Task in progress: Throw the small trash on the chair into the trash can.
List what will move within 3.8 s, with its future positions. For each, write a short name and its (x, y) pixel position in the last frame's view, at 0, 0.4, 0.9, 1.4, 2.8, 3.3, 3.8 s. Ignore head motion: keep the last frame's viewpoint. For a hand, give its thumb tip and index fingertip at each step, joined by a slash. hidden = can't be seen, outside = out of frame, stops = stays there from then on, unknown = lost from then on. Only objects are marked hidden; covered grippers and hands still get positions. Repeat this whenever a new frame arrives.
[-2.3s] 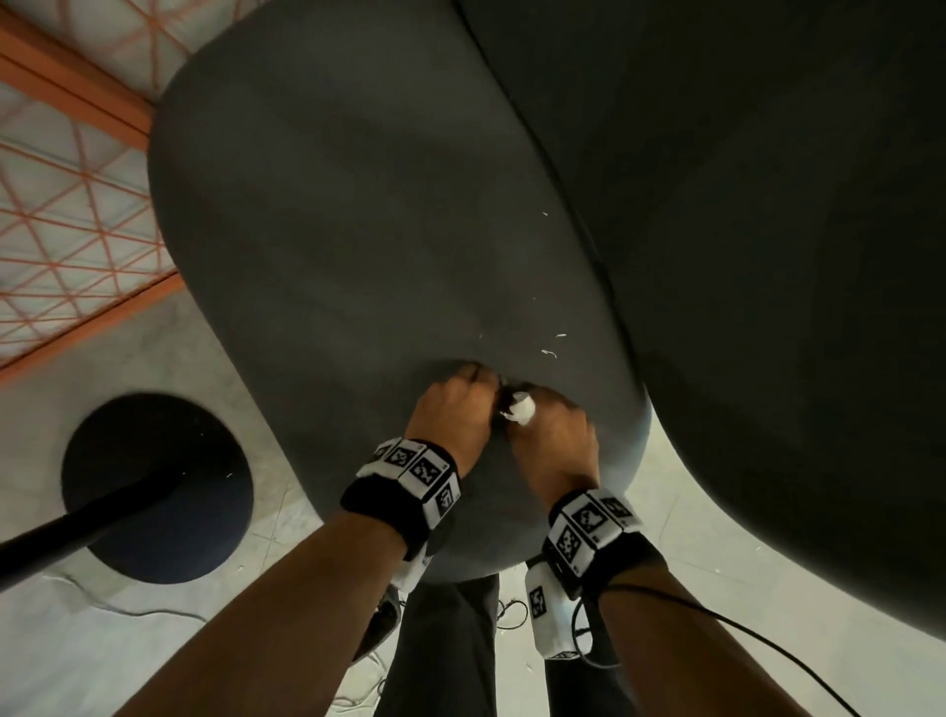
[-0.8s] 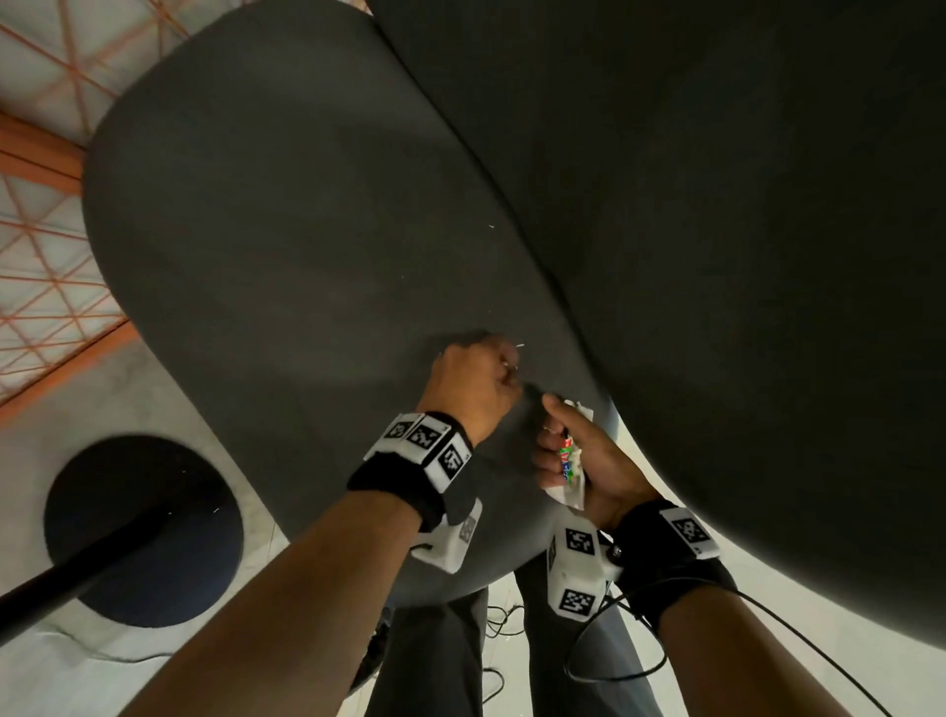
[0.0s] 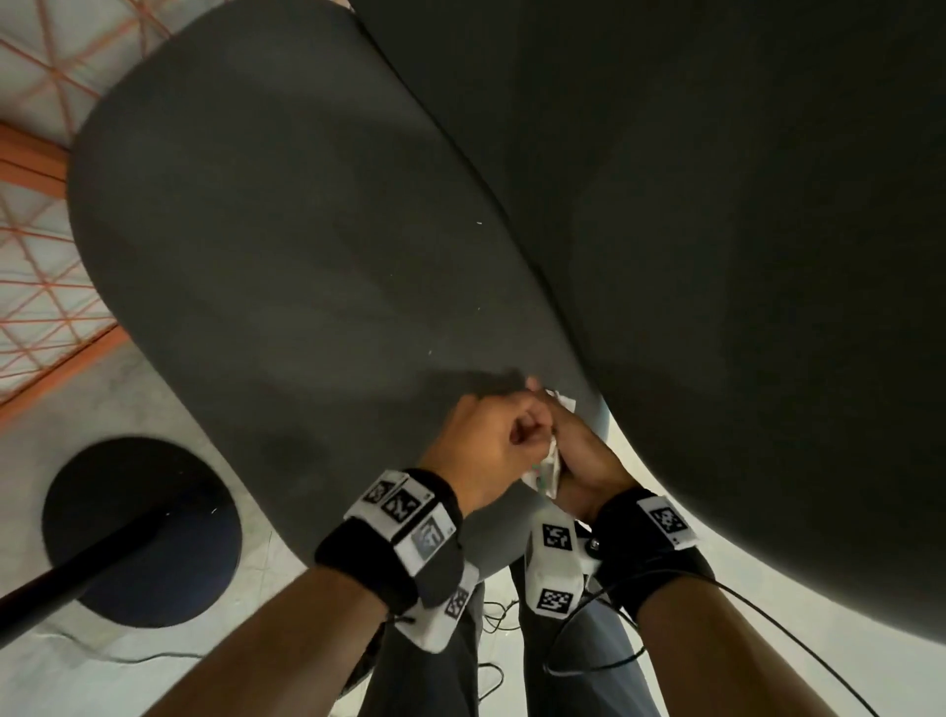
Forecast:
crumpled white paper scraps: (548, 455) (562, 463) (582, 463) (516, 435) hidden hidden (327, 625)
left hand: (543, 438)/(549, 434) (557, 438)/(544, 424) (534, 393)/(530, 381) (506, 471)/(514, 469) unknown
right hand: (528, 381)/(497, 402) (543, 395)/(524, 412) (567, 393)/(571, 432) (468, 402)/(465, 431) unknown

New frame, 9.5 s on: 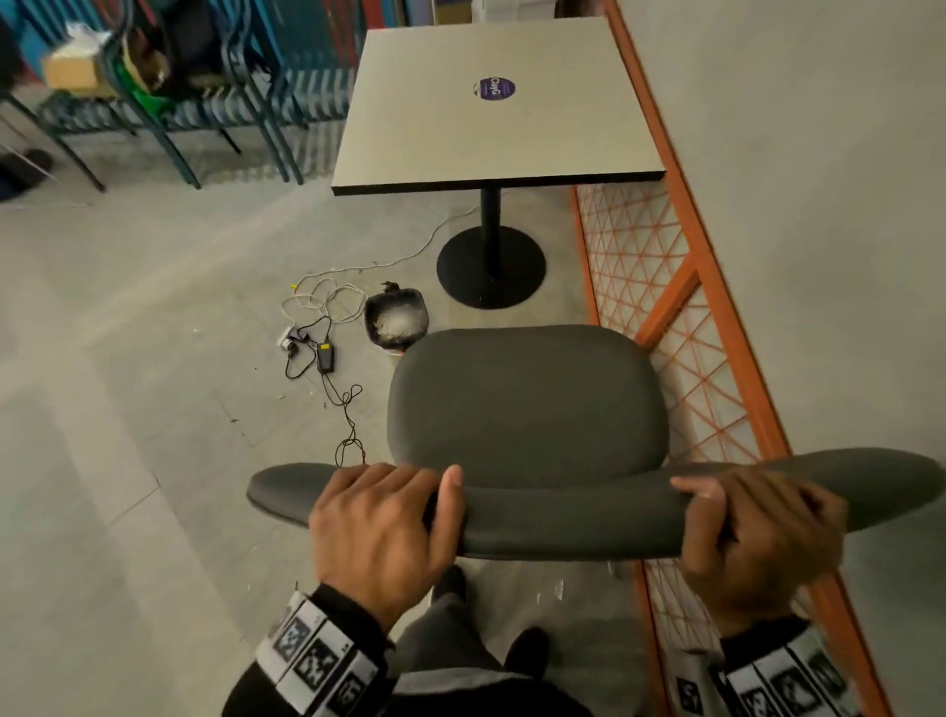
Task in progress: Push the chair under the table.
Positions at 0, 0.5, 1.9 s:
gray padded chair: (547, 458) (545, 382) (518, 236)
left hand: (450, 469)/(431, 509) (459, 330)/(446, 375) (435, 77)/(427, 109)
right hand: (716, 477)/(705, 496) (696, 319)/(671, 336) (594, 69)/(586, 101)

